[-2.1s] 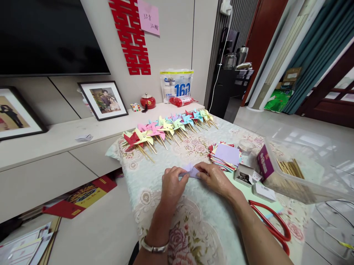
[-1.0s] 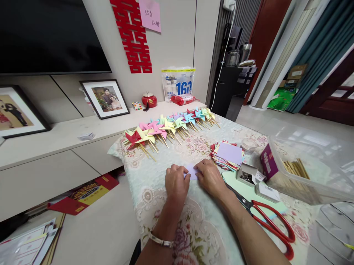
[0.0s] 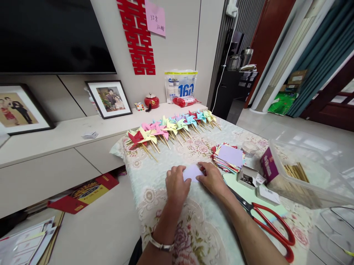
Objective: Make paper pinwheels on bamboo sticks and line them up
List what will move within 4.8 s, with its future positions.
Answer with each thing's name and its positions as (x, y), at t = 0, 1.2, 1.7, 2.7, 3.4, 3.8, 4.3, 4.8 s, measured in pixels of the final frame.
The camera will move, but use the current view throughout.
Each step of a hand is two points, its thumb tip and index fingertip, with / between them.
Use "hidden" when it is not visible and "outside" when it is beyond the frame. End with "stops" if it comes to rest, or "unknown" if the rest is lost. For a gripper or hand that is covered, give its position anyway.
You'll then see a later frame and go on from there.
left hand: (187, 179)/(185, 169) (189, 167)/(183, 160) (191, 167)/(187, 169) (200, 175)/(195, 170) (183, 172)/(179, 163) (186, 178)/(181, 166) (186, 175)/(180, 166) (183, 172)/(176, 165)
right hand: (199, 177)/(198, 164) (198, 169)/(205, 174) (200, 165)/(198, 159) (200, 169)/(199, 171) (197, 174)/(193, 167) (197, 175)/(194, 169) (192, 178)/(193, 163) (192, 179)/(193, 164)

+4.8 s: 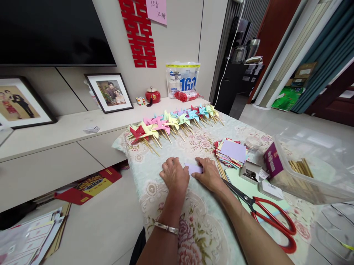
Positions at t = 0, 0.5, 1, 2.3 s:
lavender paper square: (193, 168) (194, 168) (196, 160) (200, 164)
left hand: (185, 166)/(178, 159) (183, 164)/(182, 158) (193, 163)/(191, 161) (198, 162)/(196, 157)
right hand: (194, 174)/(195, 159) (195, 174)/(194, 159) (199, 163)/(198, 156) (260, 210)/(253, 203)

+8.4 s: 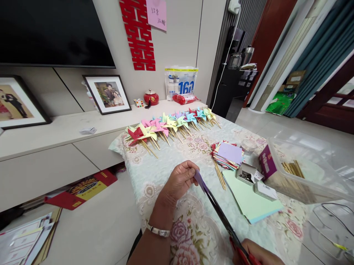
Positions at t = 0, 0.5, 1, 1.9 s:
lavender paper square: (199, 180) (202, 180) (199, 169) (197, 167)
left hand: (197, 170)/(197, 170) (200, 171)/(200, 172) (195, 164)/(193, 163) (196, 165)/(198, 158)

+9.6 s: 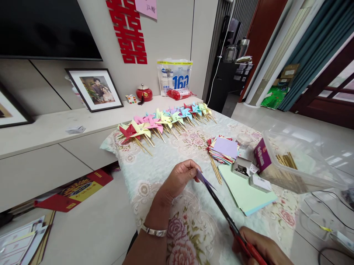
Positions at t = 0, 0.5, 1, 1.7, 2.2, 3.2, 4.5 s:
lavender paper square: (202, 179) (201, 177) (191, 159) (175, 153) (177, 154) (186, 158) (194, 166)
red-handled scissors: hidden hidden (228, 205) (173, 173) (171, 179) (243, 190) (241, 188)
left hand: (199, 170)/(200, 173) (199, 170)/(200, 173) (187, 158)/(184, 158) (168, 153)/(168, 154) (171, 154)/(171, 156) (181, 157)/(180, 158) (193, 160)/(193, 156)

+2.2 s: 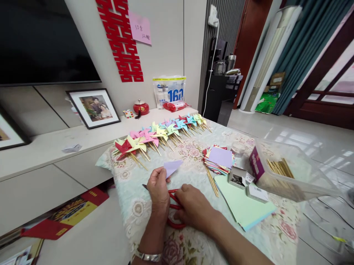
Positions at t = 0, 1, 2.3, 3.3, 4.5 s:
lavender paper square: (171, 168) (180, 171) (188, 179) (184, 177) (188, 180)
red-handled scissors: (166, 195) (240, 201) (236, 200) stops
left hand: (165, 168)/(165, 169) (175, 170)/(175, 171) (186, 173)/(187, 169) (185, 172)/(182, 170) (187, 173)/(185, 170)
right hand: (179, 210)/(179, 200) (258, 217)/(251, 212) (191, 175)/(190, 170) (193, 173)/(192, 169) (191, 179)/(191, 169)

